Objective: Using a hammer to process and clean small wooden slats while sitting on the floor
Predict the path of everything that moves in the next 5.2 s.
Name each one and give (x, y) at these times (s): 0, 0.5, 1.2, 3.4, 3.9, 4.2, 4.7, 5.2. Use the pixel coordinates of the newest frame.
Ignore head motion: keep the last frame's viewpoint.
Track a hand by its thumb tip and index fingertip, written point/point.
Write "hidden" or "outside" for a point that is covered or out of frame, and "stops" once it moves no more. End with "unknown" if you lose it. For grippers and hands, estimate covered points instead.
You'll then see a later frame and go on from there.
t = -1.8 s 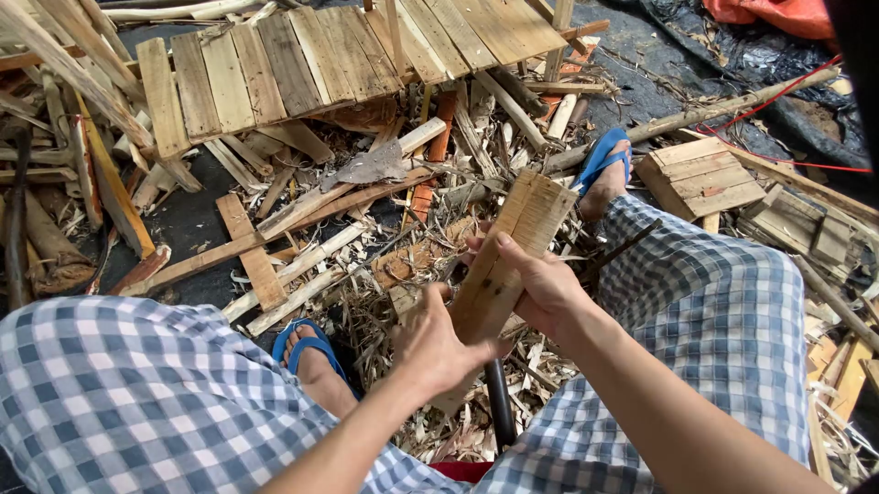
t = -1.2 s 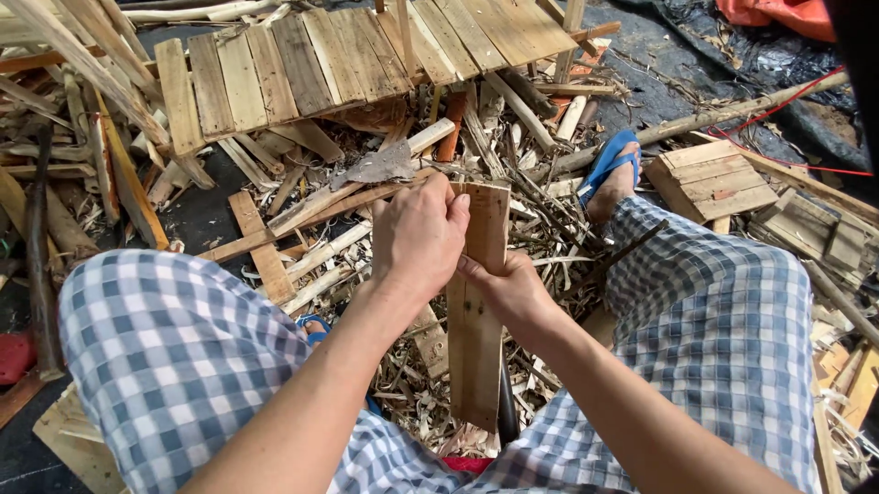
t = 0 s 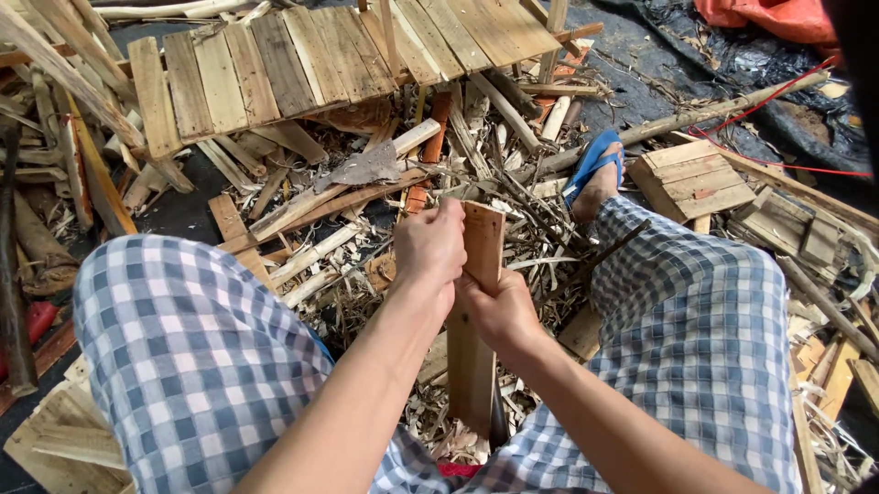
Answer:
short pale wooden slat: (475, 313) (474, 326) (512, 321) (492, 251) (481, 230) (473, 237) (455, 235) (435, 220)
left hand: (450, 210)/(463, 229) (458, 218)/(471, 235) (517, 292)/(519, 312) outside (336, 231)/(356, 231) (336, 237)/(349, 233) (322, 236)/(332, 232) (338, 218)/(353, 227)
right hand: (454, 279)/(451, 294) (458, 289)/(456, 304) (501, 270)/(496, 279) (531, 187)/(521, 175) (551, 196)/(539, 182) (543, 205)/(528, 194) (561, 189)/(539, 216) (561, 199)/(537, 223)

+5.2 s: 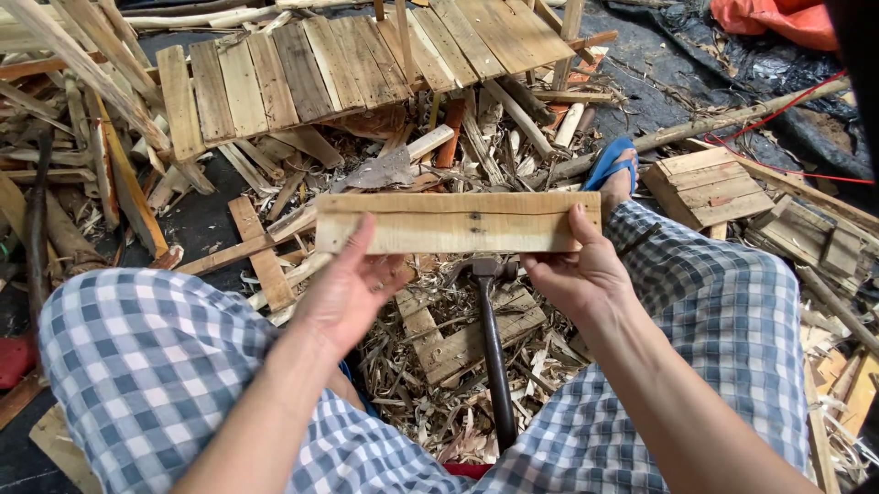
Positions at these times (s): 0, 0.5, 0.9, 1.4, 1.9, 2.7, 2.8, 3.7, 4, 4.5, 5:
short pale wooden slat: (459, 222) (476, 271) (451, 285) (450, 275) (398, 344) (431, 331) (431, 331) (427, 327) (428, 327) (430, 335) (438, 335)
black-handled claw hammer: (493, 350) (493, 350) (493, 350) (493, 350) (487, 355) (503, 287) (492, 282) (468, 300) (462, 275) (471, 297) (507, 295)
left hand: (367, 218)/(378, 228) (451, 270)/(415, 220) (457, 320)/(454, 314) (446, 315)/(445, 316) (411, 338)/(402, 341) (438, 330)/(432, 330) (444, 325)/(438, 327) (442, 325)/(434, 328) (442, 321)/(434, 326) (441, 331)/(433, 336) (435, 328)/(432, 332)
right hand: (585, 204)/(559, 228) (520, 191)/(519, 193) (468, 242)/(452, 229) (489, 172)/(481, 179) (466, 379)/(498, 375) (490, 283)/(493, 299) (482, 272)/(484, 289) (450, 293)/(460, 320) (451, 270)/(456, 299) (457, 293)/(462, 319) (495, 278)/(499, 311)

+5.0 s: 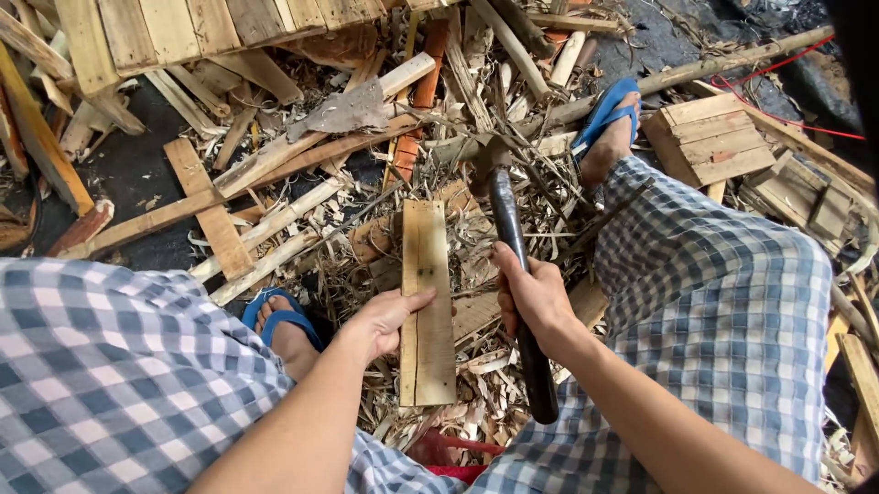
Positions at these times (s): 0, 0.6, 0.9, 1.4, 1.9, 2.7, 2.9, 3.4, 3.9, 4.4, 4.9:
short pale wooden slat: (427, 302) (419, 305) (405, 301) (382, 280) (398, 267) (393, 272) (395, 274) (395, 278) (402, 269) (406, 258) (430, 272)
black-handled claw hammer: (518, 272) (516, 301) (519, 299) (517, 299) (513, 296) (509, 246) (509, 248) (508, 256) (515, 248) (542, 274) (630, 247)
left hand: (426, 295)/(420, 298) (433, 291)/(420, 300) (431, 301)/(409, 302) (398, 304)/(365, 267) (413, 289)/(383, 252) (398, 305)/(373, 263) (401, 305)/(372, 264) (399, 307)/(369, 268) (402, 298)/(377, 259) (420, 283)/(431, 254) (426, 310)/(478, 269)
right hand: (499, 249)/(501, 284) (495, 267)/(496, 302) (501, 265)/(497, 300) (496, 270)/(497, 303) (494, 266)/(494, 299) (487, 229)/(491, 258) (486, 237)/(491, 262) (485, 241)/(489, 269) (494, 235)/(498, 266) (524, 243)/(520, 282) (602, 165)/(560, 231)

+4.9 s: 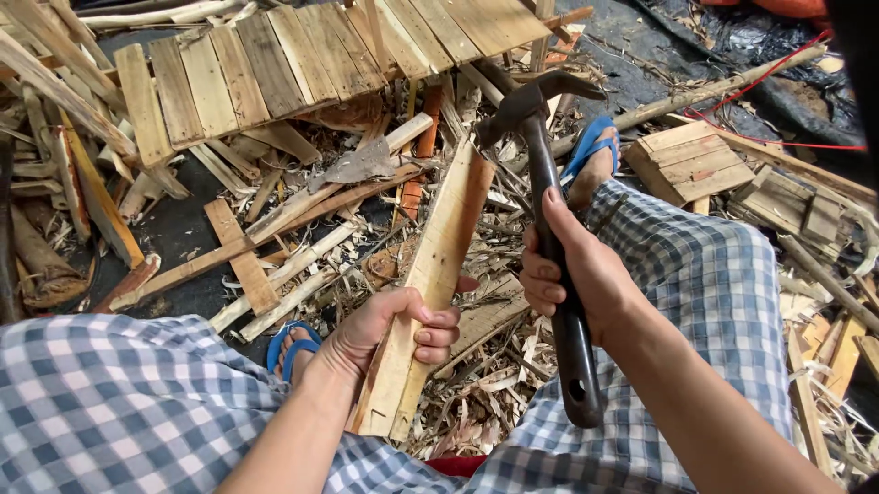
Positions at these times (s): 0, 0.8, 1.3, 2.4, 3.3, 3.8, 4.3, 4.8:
short pale wooden slat: (426, 285) (445, 286) (449, 283) (440, 298) (432, 283) (431, 292) (439, 290) (433, 277)
black-handled claw hammer: (556, 240) (553, 235) (542, 230) (537, 262) (560, 246) (548, 256) (547, 250) (523, 282)
left hand: (422, 317)/(469, 282) (447, 305)/(487, 282) (458, 293)/(488, 276) (447, 257)/(455, 270) (444, 295)/(452, 283) (443, 300)/(463, 288) (448, 301)/(475, 288) (448, 271)/(470, 262)
right hand: (558, 186)/(533, 244) (553, 177)/(530, 234) (535, 172)/(515, 227) (527, 209)/(517, 255) (559, 188)/(538, 239) (546, 198)/(527, 247) (544, 194)/(527, 240) (513, 223)/(502, 269)

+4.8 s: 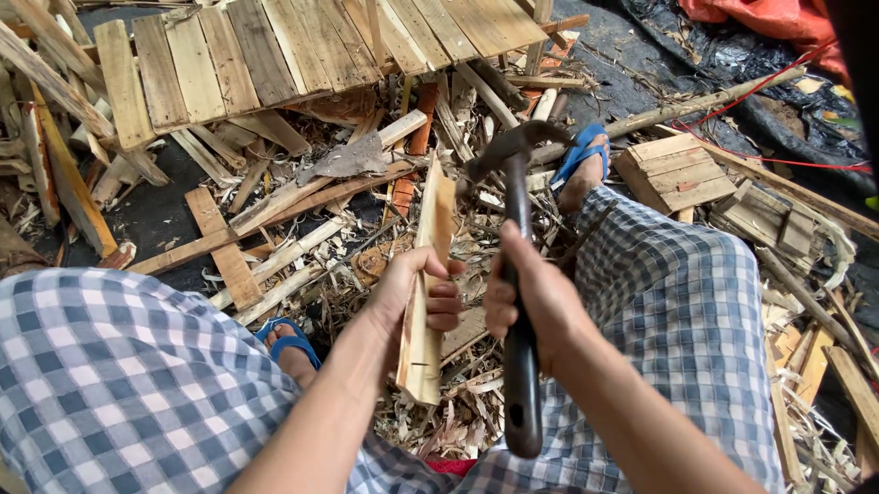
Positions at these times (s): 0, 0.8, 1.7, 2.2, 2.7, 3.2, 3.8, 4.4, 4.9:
short pale wooden slat: (429, 274) (446, 304) (452, 306) (402, 298) (391, 309) (399, 321) (398, 317) (412, 325) (409, 339)
black-handled claw hammer: (519, 281) (529, 264) (516, 276) (502, 334) (510, 305) (474, 314) (485, 303) (519, 341) (515, 353)
left hand: (444, 269)/(465, 260) (462, 297)/(473, 292) (469, 306)/(482, 307) (413, 314)/(379, 275) (404, 330)/(381, 298) (398, 345)/(378, 315) (399, 326)/(377, 314) (427, 317)/(427, 323) (409, 357)/(416, 352)
right hand: (511, 223)/(499, 268) (522, 206)/(510, 248) (507, 222)/(500, 260) (483, 278)/(483, 318) (490, 267)/(495, 304) (456, 307)/(467, 334) (467, 287)/(471, 321) (509, 313)/(494, 327) (502, 327)/(484, 340)

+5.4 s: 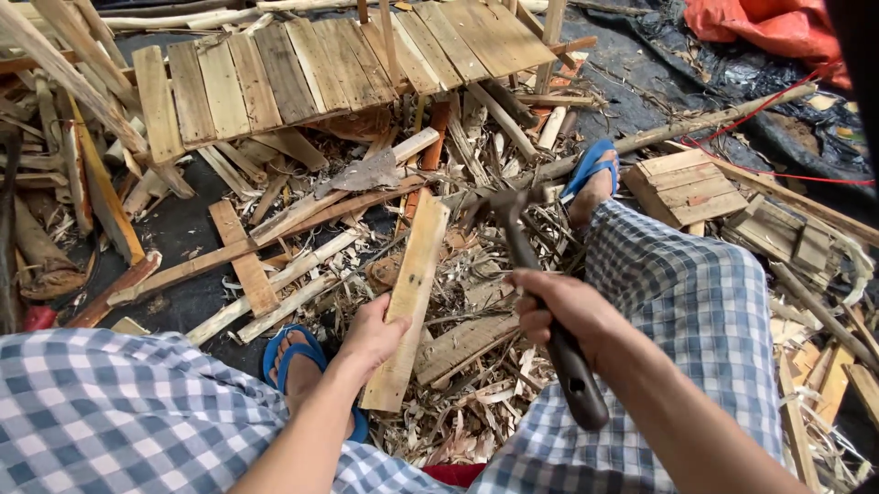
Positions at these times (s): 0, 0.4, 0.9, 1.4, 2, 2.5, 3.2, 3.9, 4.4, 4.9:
short pale wooden slat: (408, 302) (433, 274) (436, 276) (424, 270) (429, 274) (429, 278) (428, 288) (408, 267) (418, 283) (440, 303)
black-handled claw hammer: (543, 302) (557, 255) (551, 254) (535, 281) (555, 265) (557, 274) (587, 270) (655, 232) (691, 230) (540, 267)
left hand: (413, 323)/(412, 311) (434, 309)/(436, 298) (436, 309)/(439, 295) (424, 304)/(427, 291) (424, 306)/(430, 290) (423, 312)/(427, 298) (422, 321)/(428, 301) (384, 293)/(398, 268) (397, 312)/(391, 322) (441, 332)/(448, 332)
right hand: (519, 270)/(521, 282) (533, 232)/(536, 237) (530, 237)/(530, 241) (512, 263)/(512, 266) (529, 244)/(531, 249) (530, 252)/(530, 258) (564, 254)/(559, 261) (634, 223)/(598, 244) (661, 210)/(637, 240) (517, 247)/(520, 253)

